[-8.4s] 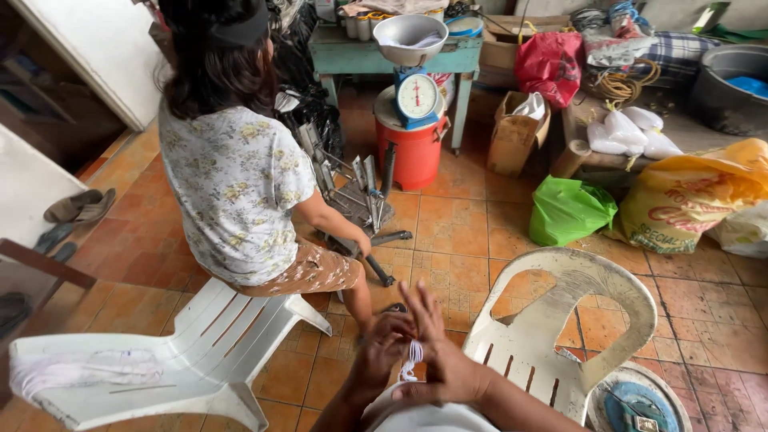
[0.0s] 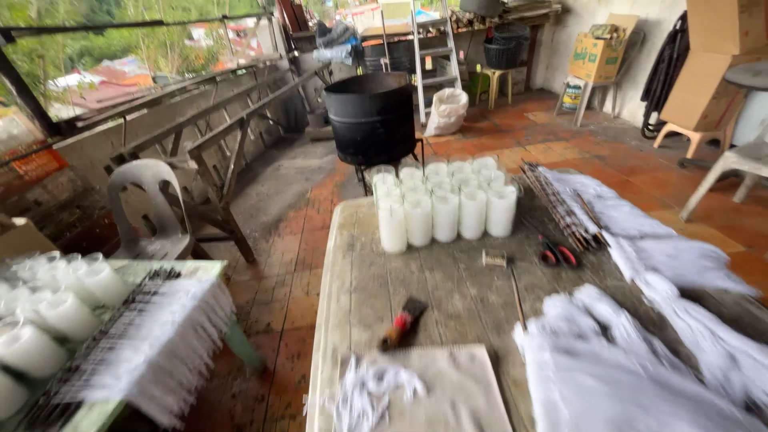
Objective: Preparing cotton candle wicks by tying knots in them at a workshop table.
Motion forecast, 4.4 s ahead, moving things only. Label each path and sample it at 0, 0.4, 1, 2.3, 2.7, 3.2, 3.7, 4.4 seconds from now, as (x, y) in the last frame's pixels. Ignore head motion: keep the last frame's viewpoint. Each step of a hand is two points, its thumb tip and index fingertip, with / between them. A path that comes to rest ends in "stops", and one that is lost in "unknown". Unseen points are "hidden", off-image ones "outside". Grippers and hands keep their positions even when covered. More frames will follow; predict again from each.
small bundle of white wicks: hidden hidden outside (451, 425) (457, 431) outside outside outside
tangled pile of loose wicks: (372, 386) (372, 386) (372, 386) (353, 431) (353, 430) outside outside outside
single white wick strand: hidden hidden hidden hidden (418, 431) outside outside outside

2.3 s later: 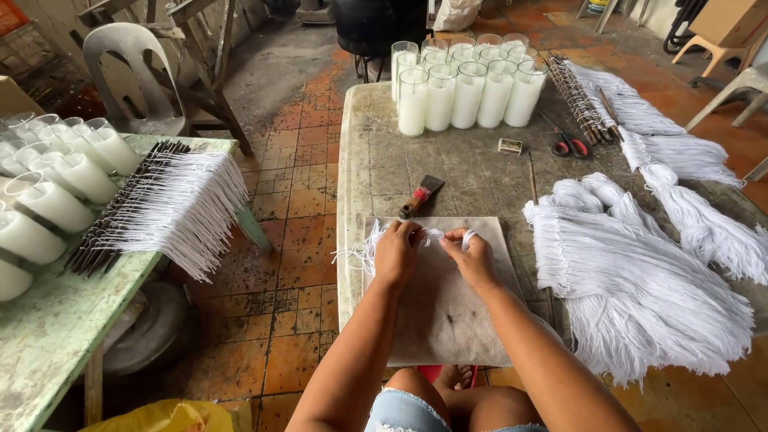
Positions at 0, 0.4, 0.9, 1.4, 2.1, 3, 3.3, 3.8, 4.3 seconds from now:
small bundle of white wicks: (468, 239) (475, 239) (617, 282) (577, 288) (631, 296) (609, 332) (641, 332) (634, 329) (517, 390)
tangled pile of loose wicks: (382, 244) (380, 245) (386, 251) (401, 263) stops
single white wick strand: hidden (439, 243) (493, 253) (487, 271) (479, 295) (485, 294) (480, 287) (498, 310) (422, 328)
left hand: (424, 234)/(419, 230) (426, 239)/(425, 237) (423, 239)/(426, 238) (531, 265)/(548, 245) (388, 280)/(385, 280) (420, 301)/(415, 299) (408, 291)/(404, 287) (395, 296)/(394, 292) (493, 353)/(495, 348)
right hand: (442, 238)/(446, 239) (451, 243)/(452, 242) (656, 235)/(665, 243) (551, 301)/(544, 299) (605, 285)/(611, 288) (608, 285)/(613, 288) (660, 291)/(664, 274) (621, 309)/(646, 298) (502, 353)/(520, 326)

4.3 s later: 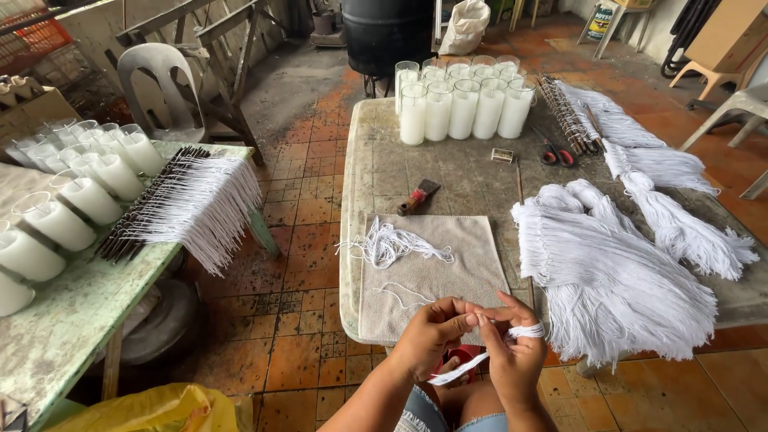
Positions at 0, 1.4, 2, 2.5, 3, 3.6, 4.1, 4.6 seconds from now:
small bundle of white wicks: (494, 348) (500, 352) (481, 346) (604, 236) (474, 244) (610, 253) (475, 253) (503, 267)
single white wick strand: (414, 296) (410, 307) (405, 306) (531, 291) (541, 296) (525, 292) hidden hidden
left hand: (475, 317)/(477, 314) (474, 321)/(471, 319) (478, 321)/(475, 318) (435, 252)/(436, 244) (438, 250)/(439, 247) (432, 250)/(430, 249) stops
right hand: (483, 317)/(499, 294) (482, 319)/(484, 320) (461, 365)/(464, 361) (579, 243)/(589, 232) (452, 242)/(455, 246) (616, 205)/(619, 211) (454, 258)/(459, 261) (476, 239)/(476, 243)

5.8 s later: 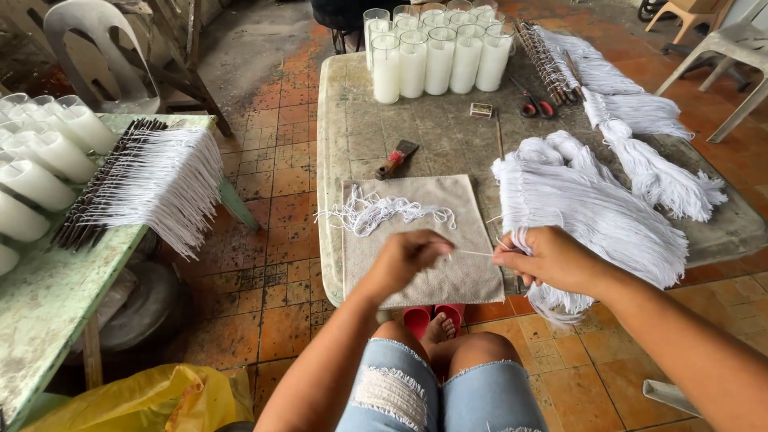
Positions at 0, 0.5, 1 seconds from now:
small bundle of white wicks: (522, 244) (522, 243) (582, 262)
single white wick strand: (473, 252) (401, 247) (463, 248)
left hand: (451, 250)/(454, 245) (490, 249)/(495, 249) (380, 238)/(380, 234)
right hand: (502, 260)/(501, 263) (501, 233)/(492, 238) (577, 240)/(577, 239)

